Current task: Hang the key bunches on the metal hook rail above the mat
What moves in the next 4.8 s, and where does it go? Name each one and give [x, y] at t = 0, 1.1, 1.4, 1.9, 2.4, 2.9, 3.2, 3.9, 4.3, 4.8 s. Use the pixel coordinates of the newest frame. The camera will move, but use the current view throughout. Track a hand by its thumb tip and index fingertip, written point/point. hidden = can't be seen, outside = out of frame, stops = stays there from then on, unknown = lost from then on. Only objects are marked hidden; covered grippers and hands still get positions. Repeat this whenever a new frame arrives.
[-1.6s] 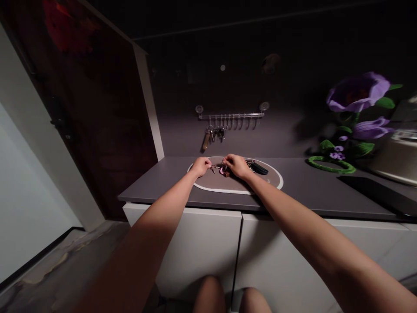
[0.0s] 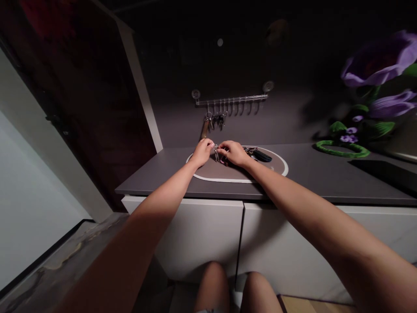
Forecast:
small metal key bunch: [216, 153] [223, 149] [229, 133] [233, 118] [232, 120] [232, 122] [231, 122] [227, 121] stops
left hand: [212, 144]/[213, 147] [215, 146]/[217, 149] [216, 148]/[218, 151] [217, 148]/[218, 151] [216, 148]/[218, 152] [216, 148]/[217, 152] [215, 148]/[217, 151] [220, 151]/[219, 151] [223, 150]/[223, 149] [224, 151]/[225, 153]
right hand: [218, 150]/[217, 150] [225, 139]/[225, 141] [230, 127]/[231, 130] [233, 108]/[234, 111] [233, 111]/[232, 112] [233, 115]/[232, 116] [233, 119]/[232, 119] [235, 130]/[234, 131] [236, 145]/[233, 147] [234, 149]/[231, 151]

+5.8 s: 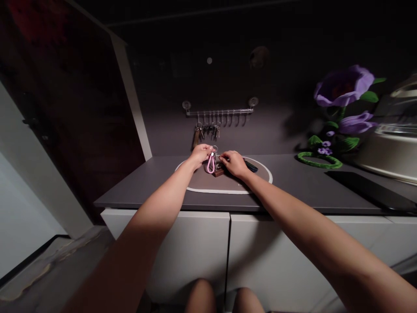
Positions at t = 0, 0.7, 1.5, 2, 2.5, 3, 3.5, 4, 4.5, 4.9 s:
key bunch with pink loop: [211, 162] [213, 160] [215, 145] [221, 133] [219, 131] [220, 135] stops
left hand: [213, 147]/[214, 150] [218, 146]/[217, 147] [215, 140]/[215, 141] [218, 149]/[220, 151] [217, 151]/[219, 154] [216, 152]/[219, 155] [217, 153]/[220, 155] [218, 153]/[221, 154] [221, 155]/[223, 156] [226, 161]/[225, 162]
right hand: [221, 158]/[219, 159] [222, 150]/[221, 151] [224, 134]/[225, 137] [228, 121]/[229, 123] [226, 121]/[225, 123] [226, 125]/[225, 127] [227, 127]/[226, 128] [230, 126]/[228, 127] [234, 137]/[231, 138] [233, 158]/[231, 158]

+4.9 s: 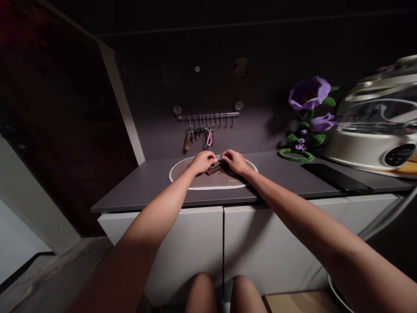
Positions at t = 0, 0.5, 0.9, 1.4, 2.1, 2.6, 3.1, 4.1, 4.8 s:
key bunch with brown leather strap: [214, 169] [217, 165] [216, 164] [213, 161] [209, 156] [209, 153] [210, 155] [225, 151] [222, 132]
left hand: [217, 160]/[216, 161] [219, 171]/[212, 169] [215, 167]/[211, 169] [209, 156]/[210, 160] [205, 150]/[208, 150] [203, 145]/[208, 144] [204, 146]/[208, 147] [215, 158]/[216, 157] [211, 154]/[211, 158]
right hand: [223, 157]/[222, 157] [223, 160]/[221, 160] [224, 159]/[222, 160] [223, 159]/[221, 160] [221, 158]/[220, 158] [218, 154]/[217, 153] [218, 154]/[216, 154] [226, 141]/[225, 143] [222, 121]/[222, 124]

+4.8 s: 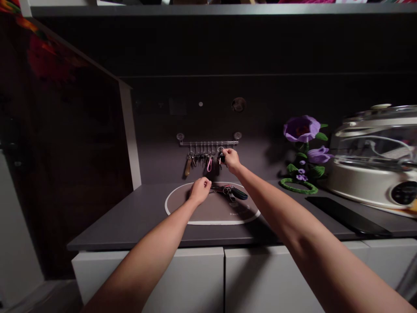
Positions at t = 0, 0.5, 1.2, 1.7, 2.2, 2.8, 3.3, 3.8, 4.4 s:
key bunch with small dark fob: [226, 190] [226, 190] [226, 190] [226, 190] [226, 190] [226, 190] [226, 190] [217, 193] [217, 190]
left hand: [210, 182]/[210, 186] [209, 181]/[209, 185] [208, 182]/[209, 185] [210, 185]/[212, 186] [213, 189]/[216, 188] [212, 191]/[212, 189] [209, 191]/[209, 193] [205, 185]/[206, 191] [204, 180]/[208, 183]
right hand: [222, 149]/[221, 152] [220, 149]/[220, 151] [220, 154]/[220, 155] [221, 160]/[220, 157] [223, 166]/[223, 163] [229, 181]/[226, 178] [226, 187]/[223, 185] [224, 187]/[222, 187] [221, 188]/[221, 184]

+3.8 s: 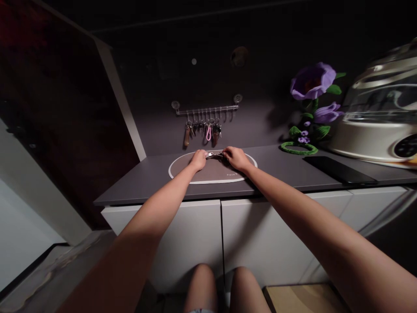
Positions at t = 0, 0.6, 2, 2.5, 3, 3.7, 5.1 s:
key bunch with small dark fob: [214, 156] [214, 153] [213, 148] [224, 146] [226, 133] [222, 126] [222, 129]
left hand: [205, 153]/[207, 158] [204, 147]/[208, 150] [204, 144]/[205, 147] [210, 148]/[212, 151] [215, 151]/[216, 154] stops
right hand: [224, 153]/[222, 154] [221, 154]/[221, 150] [219, 148]/[218, 149] [227, 137]/[227, 139] [227, 123]/[228, 126] [225, 115]/[224, 117] [227, 134]/[227, 133]

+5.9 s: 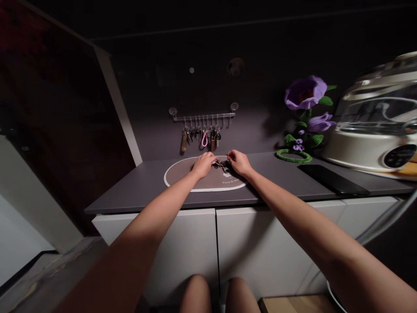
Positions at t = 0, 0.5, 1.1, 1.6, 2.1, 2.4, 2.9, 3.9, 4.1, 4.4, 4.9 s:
large key bunch with black case and red tag: [224, 165] [224, 165] [222, 164] [219, 163] [216, 159] [214, 158] [215, 159] [218, 158] [219, 156] [222, 145] [226, 135]
left hand: [215, 162]/[219, 161] [217, 163]/[219, 165] [215, 160]/[217, 161] [210, 152]/[213, 154] [208, 148]/[209, 150] [207, 147]/[208, 149] [207, 147]/[208, 148] [216, 153]/[215, 152] [216, 155]/[216, 152] [211, 152]/[213, 151] [210, 152]/[212, 156]
right hand: [229, 158]/[226, 156] [231, 158]/[227, 157] [228, 158]/[224, 157] [224, 157]/[221, 155] [220, 154]/[218, 154] [218, 154]/[218, 154] [219, 151]/[218, 153] [227, 144]/[226, 147] [225, 142]/[225, 146] [227, 132]/[229, 136] [231, 120]/[230, 125]

